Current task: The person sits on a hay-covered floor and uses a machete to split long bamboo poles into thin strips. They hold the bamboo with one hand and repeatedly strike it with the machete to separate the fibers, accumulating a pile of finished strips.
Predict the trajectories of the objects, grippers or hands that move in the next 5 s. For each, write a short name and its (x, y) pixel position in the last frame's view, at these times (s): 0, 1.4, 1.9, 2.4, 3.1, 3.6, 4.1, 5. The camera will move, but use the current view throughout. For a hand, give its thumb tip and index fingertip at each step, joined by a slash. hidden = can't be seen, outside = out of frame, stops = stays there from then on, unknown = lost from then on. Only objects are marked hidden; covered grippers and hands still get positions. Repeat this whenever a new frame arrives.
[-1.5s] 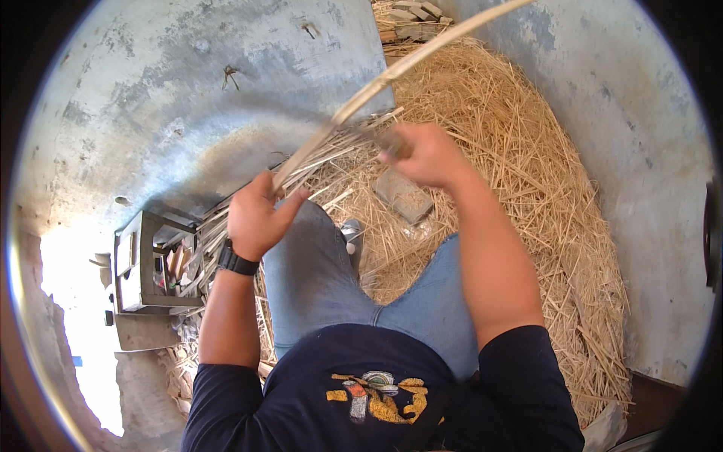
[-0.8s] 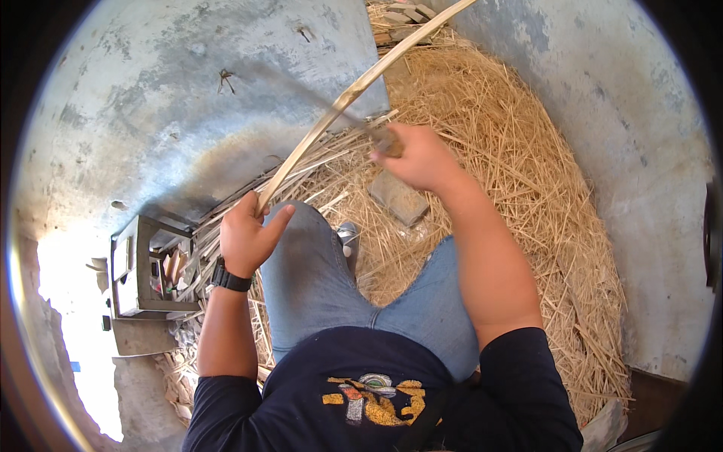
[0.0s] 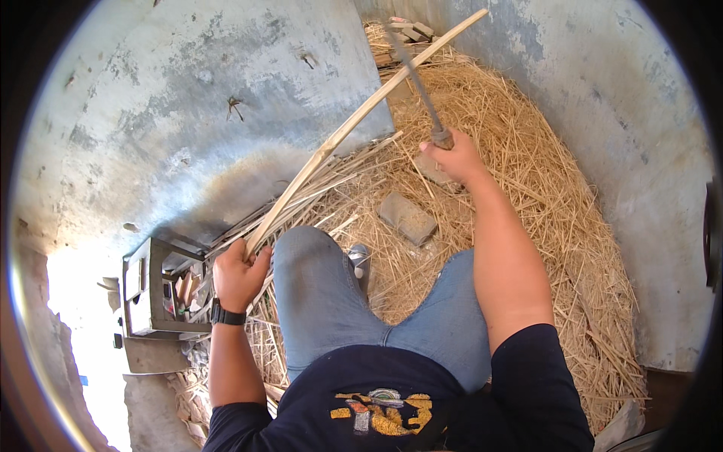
machete: (420, 88) (356, 115) (332, 150) (321, 168) (400, 84) (401, 86) (432, 70) (392, 86)
narrow bamboo strip: (350, 124) (361, 126) (368, 140) (358, 125) (360, 132) (366, 151) (344, 167) (335, 211)
left hand: (267, 249)/(248, 263) (244, 241)/(244, 249) (256, 242)/(250, 243) (247, 247)/(246, 259) (234, 252)/(232, 260) (244, 253)/(241, 259) (252, 259)/(249, 268) (317, 241)/(300, 225)
right hand: (418, 146)/(427, 140) (410, 160)/(419, 142) (393, 178)/(403, 163) (383, 191)/(390, 176) (413, 148)/(421, 138) (408, 153)/(410, 142) (421, 138)/(421, 132) (380, 158)/(382, 154)

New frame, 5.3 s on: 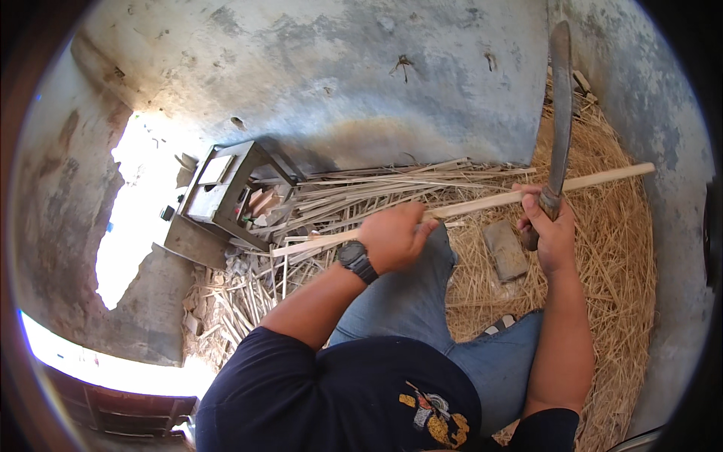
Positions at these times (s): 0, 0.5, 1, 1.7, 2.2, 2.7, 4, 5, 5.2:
machete: (560, 130) (487, 162) (488, 160) (466, 174) (462, 191) (468, 182) (630, 187) (611, 180) (585, 182)
narrow bamboo strip: (463, 208) (460, 158) (451, 156) (460, 179) (464, 184) (475, 172) (326, 155) hidden hidden
left hand: (432, 224)/(420, 212) (368, 205)/(361, 199) (352, 211)/(343, 211) (382, 211)/(368, 212) (389, 214)/(376, 209) (391, 206)/(380, 203) (292, 211)/(286, 223) (284, 355)/(270, 360) (309, 327)/(296, 320)
right hand: (526, 195)/(526, 191) (534, 214)/(544, 203) (526, 218)/(533, 212) (523, 226)/(524, 208) (518, 228)/(530, 214) (534, 220)/(538, 206) (605, 200)/(606, 213) (594, 194)/(597, 209) (578, 215)/(587, 226)

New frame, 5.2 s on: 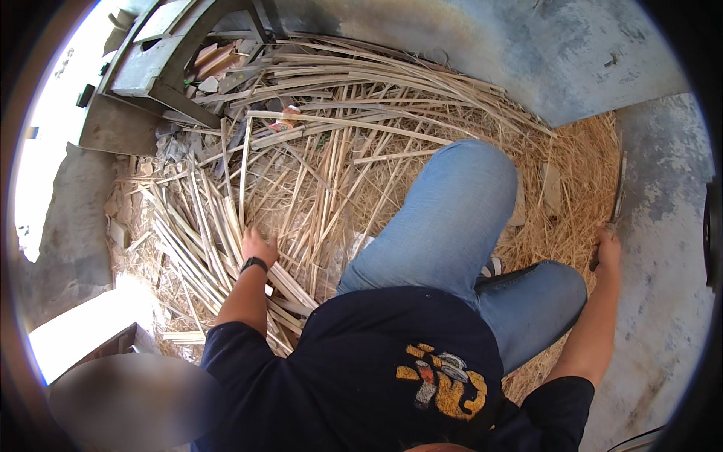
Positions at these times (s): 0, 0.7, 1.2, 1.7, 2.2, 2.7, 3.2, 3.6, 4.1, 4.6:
machete: (617, 203) (571, 202) (569, 206) (568, 228) (572, 231) (580, 227) (583, 224) (580, 221) (576, 219) (571, 219)
bundle of bamboo strips: (206, 240) (206, 240) (206, 240) (206, 240) (206, 240) (206, 240) (206, 240) (215, 244) (214, 248) (203, 271)
left hand: (274, 236)/(254, 226) (315, 217)/(296, 201) (363, 192)/(355, 163) (352, 172)/(339, 149) (251, 270)/(221, 275) (260, 273)/(225, 285) (257, 275)/(222, 295) (256, 277)/(235, 285) (250, 285)/(231, 289) (232, 308)/(221, 309)
right hand: (599, 221)/(601, 233) (569, 239)/(576, 241) (567, 248)/(572, 248) (566, 269)/(571, 270) (570, 267)/(574, 269) (580, 267)/(586, 270) (580, 265)/(587, 265) (580, 261)/(586, 262) (576, 258)/(583, 259) (571, 257)/(577, 259)

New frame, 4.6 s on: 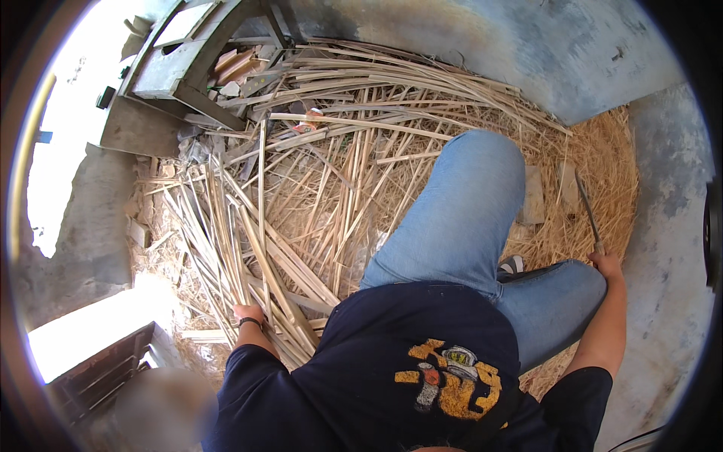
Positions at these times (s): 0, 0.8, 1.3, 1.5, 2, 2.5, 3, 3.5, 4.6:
machete: (590, 217) (589, 223) (589, 222) (587, 221) (586, 220) (572, 216) (572, 217) (573, 219) (577, 234)
bundle of bamboo strips: (228, 266) (246, 286) (244, 294) (263, 299) (285, 304) (280, 317) (133, 309) (173, 165) (258, 266)
left hand: (254, 307)/(243, 307) (263, 322)/(249, 320) (254, 329)/(242, 326) (268, 339)/(253, 333) (267, 355)/(253, 344) (228, 391)/(212, 377) (75, 353)/(69, 330) (55, 290)/(53, 257) (204, 335)/(194, 315)
right hand: (590, 255)/(596, 257) (585, 261)/(589, 261) (584, 259)/(588, 259) (582, 258)/(587, 257) (580, 253)/(585, 253) (571, 251)/(577, 241) (571, 250)/(578, 236) (572, 253)/(582, 237) (575, 267)/(587, 255)

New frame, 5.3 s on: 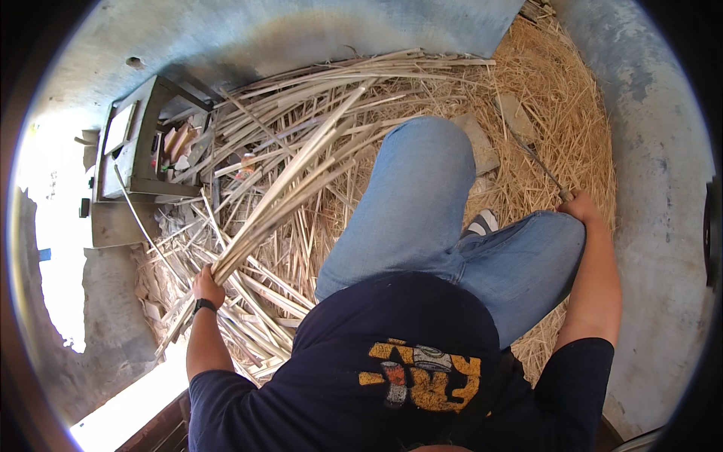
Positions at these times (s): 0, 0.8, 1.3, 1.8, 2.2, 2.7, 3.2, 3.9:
machete: (544, 169) (545, 169) (542, 163) (555, 65) (585, 86) (609, 119) (601, 122) (588, 113)
bundle of bamboo strips: (265, 220) (398, 249) stops
wide bamboo strip: (271, 198) (289, 182) (282, 179) (294, 86) (416, 44) (505, 52) (475, 43) (426, 0)
left hand: (216, 284)/(212, 267) (296, 202)/(283, 188) (289, 196)/(283, 192) (267, 123)/(260, 116) (360, 59)/(354, 38) outside outside/(289, 0) unknown
right hand: (558, 210)/(569, 198) (560, 208)/(568, 206) (560, 205)/(568, 203) (551, 118)/(556, 122) (568, 94)/(553, 97) (597, 110)/(578, 109) (592, 110)/(575, 110) (572, 106)/(565, 120)

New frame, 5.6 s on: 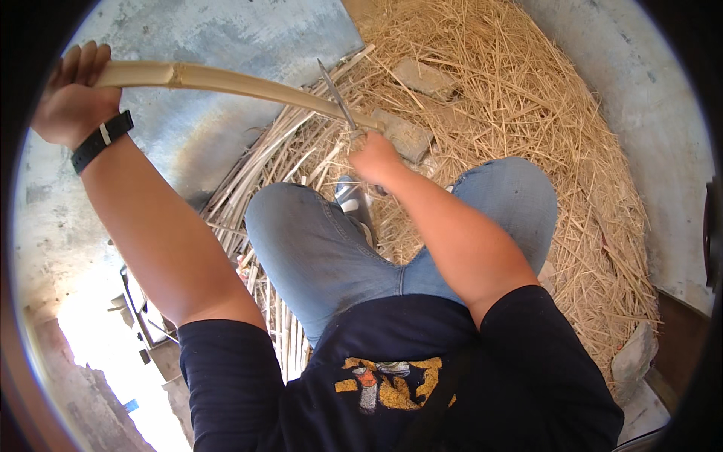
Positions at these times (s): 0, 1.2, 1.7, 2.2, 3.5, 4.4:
machete: (341, 107) (268, 80) (267, 62) (242, 115) (308, 136) (316, 136)
wide bamboo strip: (186, 76) (187, 73) (186, 58) (180, 110) (175, 145) (176, 145)
right hand: (353, 156)/(362, 144) (305, 142)/(315, 121) (307, 132)/(311, 106) (306, 178)/(309, 153) (321, 172)/(326, 162) (326, 172)/(332, 158)

